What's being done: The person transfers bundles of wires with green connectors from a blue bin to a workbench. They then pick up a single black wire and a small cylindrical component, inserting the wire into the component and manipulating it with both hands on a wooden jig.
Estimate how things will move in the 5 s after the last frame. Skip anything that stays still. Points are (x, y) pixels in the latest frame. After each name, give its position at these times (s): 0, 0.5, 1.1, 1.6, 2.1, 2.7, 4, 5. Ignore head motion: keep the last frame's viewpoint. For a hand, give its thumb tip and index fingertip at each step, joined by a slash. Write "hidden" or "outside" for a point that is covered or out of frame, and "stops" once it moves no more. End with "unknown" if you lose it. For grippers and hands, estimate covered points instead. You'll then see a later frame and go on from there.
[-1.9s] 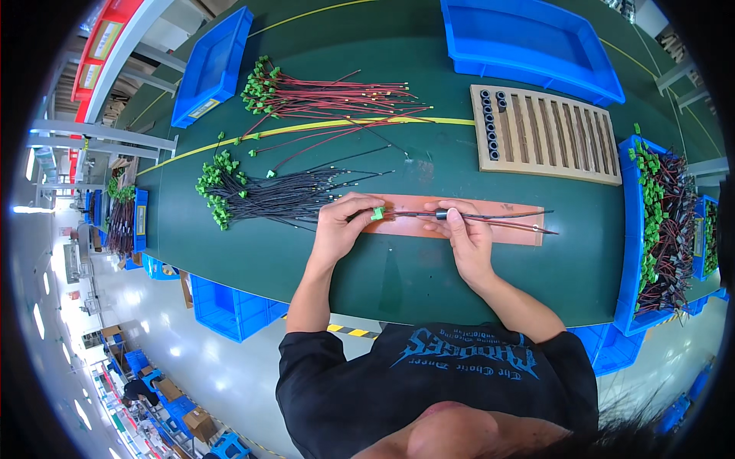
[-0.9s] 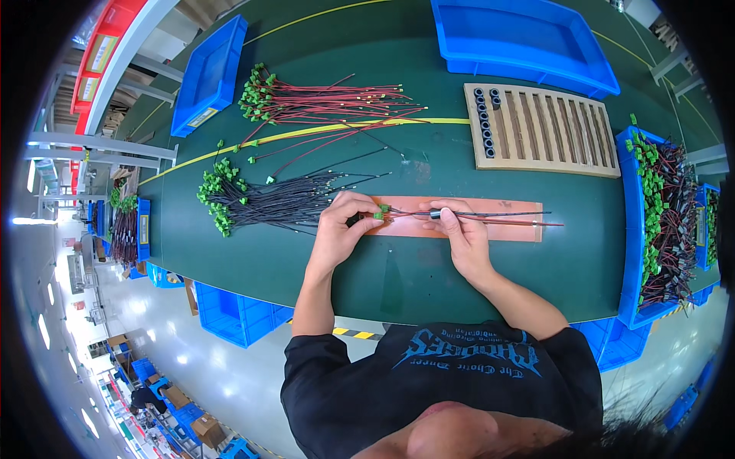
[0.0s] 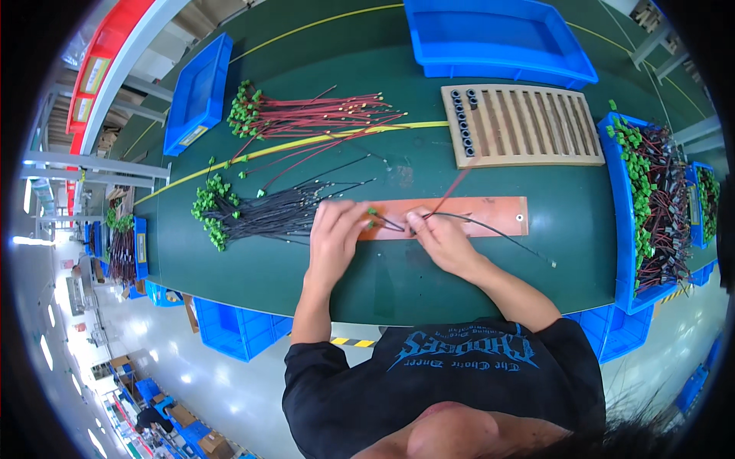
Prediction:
red and black wire pair with green connectors: (436, 215) (396, 201) (423, 193) (451, 196) (449, 196) (452, 200) stops
black cylindrical ferrite core: (411, 228) (407, 228) (437, 213) (464, 201) stops
left hand: (371, 230)/(373, 207) (346, 194)/(351, 167) (413, 188)/(417, 178) (425, 189)/(426, 179) (440, 203)/(437, 196) (442, 208)/(437, 207) stops
right hand: (413, 217)/(404, 221) (406, 215)/(408, 224) (417, 209)/(415, 210) (461, 205)/(463, 195) (470, 196)/(476, 196) stops

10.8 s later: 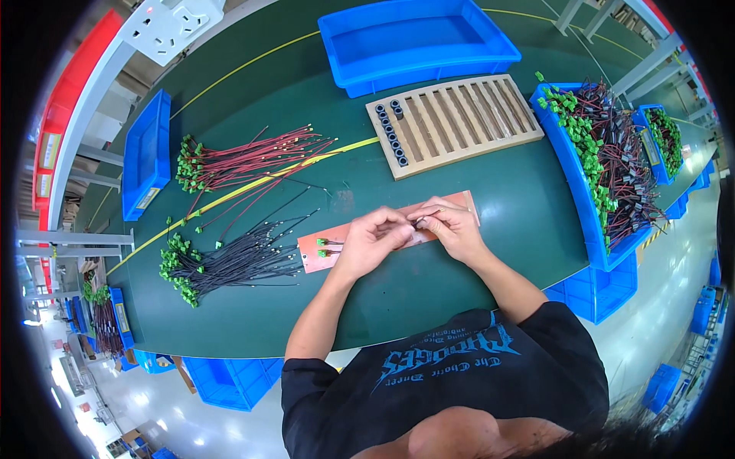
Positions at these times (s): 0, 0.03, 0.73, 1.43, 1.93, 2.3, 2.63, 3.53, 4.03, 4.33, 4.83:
red and black wire pair with green connectors: (409, 225) (409, 226) (409, 222) (409, 226) (395, 236) (403, 228) (401, 228) (401, 232) (393, 238) stops
black cylindrical ferrite core: (415, 224) (414, 224) (412, 221) (413, 223) (403, 232) (410, 228) (406, 228) (400, 234) (399, 235) (398, 234) (393, 235)
left hand: (403, 232)/(406, 222) (406, 232)/(408, 223) (407, 224)/(407, 223) (409, 227)/(409, 227) (408, 243)/(401, 221) (401, 233)/(399, 222) (395, 228)/(393, 224) (399, 232)/(397, 228) (404, 244)/(389, 242) (402, 241)/(388, 227) (398, 242)/(385, 226)
right hand: (419, 220)/(412, 217) (420, 219)/(413, 216) (422, 218)/(414, 221) (422, 214)/(415, 215) (423, 218)/(426, 223) (431, 215)/(439, 217) (430, 216)/(438, 218) (422, 223)/(430, 223) (422, 222)/(428, 222) (422, 222)/(431, 224) (430, 217)/(436, 219)

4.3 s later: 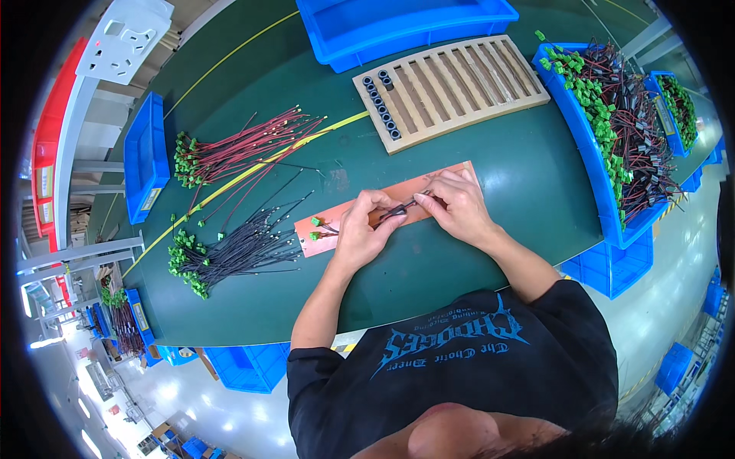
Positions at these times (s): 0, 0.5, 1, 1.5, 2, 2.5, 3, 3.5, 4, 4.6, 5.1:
red and black wire pair with green connectors: (390, 213) (391, 212) (398, 208) (396, 208) (399, 207) (398, 206) (404, 204) (399, 207) stops
left hand: (401, 218)/(386, 204) (398, 218)/(382, 203) (405, 212)/(396, 199) (402, 212)/(394, 200) (407, 210)/(396, 199) (404, 208)/(397, 190) (395, 204)/(399, 189) (409, 214)/(402, 184) (408, 213)/(398, 190) (403, 212)/(391, 196) (403, 214)/(394, 201)
right hand: (421, 198)/(431, 199) (429, 191)/(436, 193) (441, 186)/(448, 188) (441, 185)/(450, 189) (448, 184)/(456, 187) (446, 182)/(455, 184) (445, 182)/(453, 185) (441, 187)/(450, 190) (438, 190)/(445, 191) (435, 186)/(440, 185) (443, 181)/(442, 180)

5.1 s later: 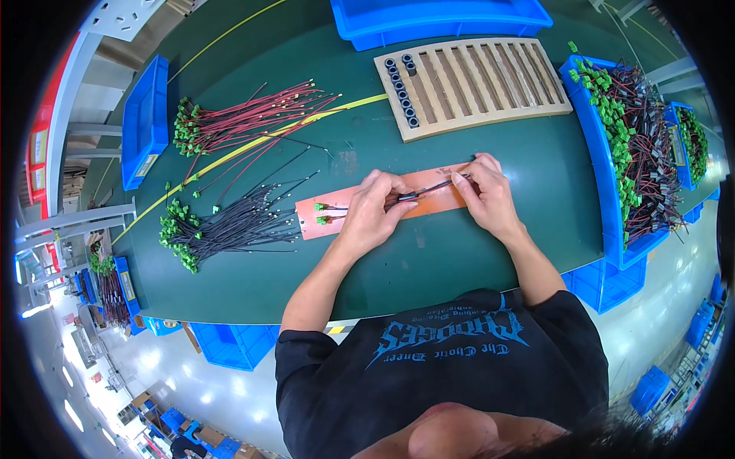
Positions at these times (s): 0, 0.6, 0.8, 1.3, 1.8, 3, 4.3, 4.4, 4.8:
red and black wire pair with green connectors: (403, 199) (405, 198) (405, 198) (415, 194) (415, 193) (422, 191) (399, 200) (399, 200) (366, 205)
left hand: (410, 204)/(402, 191) (416, 201)/(402, 185) (415, 202)/(409, 179) (409, 191)/(413, 177) (410, 204)/(407, 188) (419, 196)/(418, 183) (330, 227)/(323, 215) (330, 228)/(322, 217) (318, 219)/(313, 211)
right hand: (456, 176)/(455, 176) (462, 173)/(469, 179) (462, 172)/(465, 175) (459, 173)/(460, 173) (460, 174)/(466, 177) (463, 172)/(467, 178) (470, 166)/(473, 162) (465, 170)/(472, 152) (372, 218)/(369, 196)

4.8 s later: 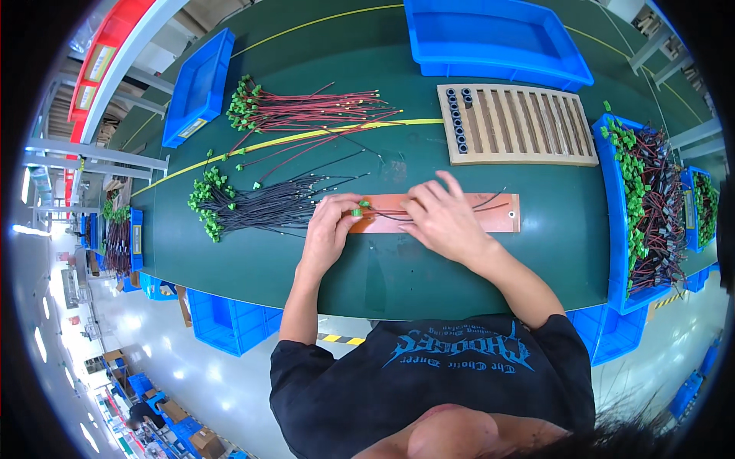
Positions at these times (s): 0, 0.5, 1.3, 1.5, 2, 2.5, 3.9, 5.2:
red and black wire pair with green connectors: (405, 213) (401, 210) (422, 214) (422, 214) (418, 213) (435, 213) (448, 211) (448, 215)
left hand: (358, 217)/(356, 208) (356, 211)/(347, 192) (362, 220)/(355, 205) (357, 218)/(353, 198) (361, 212)/(363, 201) (364, 216)/(366, 199) (440, 222)/(438, 206) (448, 220)/(451, 207)
right hand: (408, 227)/(411, 206) (389, 198)/(390, 194) (387, 210)/(383, 203) (387, 212)/(384, 205) (412, 195)/(409, 184) (452, 218)/(457, 204) (485, 208)/(488, 200) (520, 214)/(524, 203)

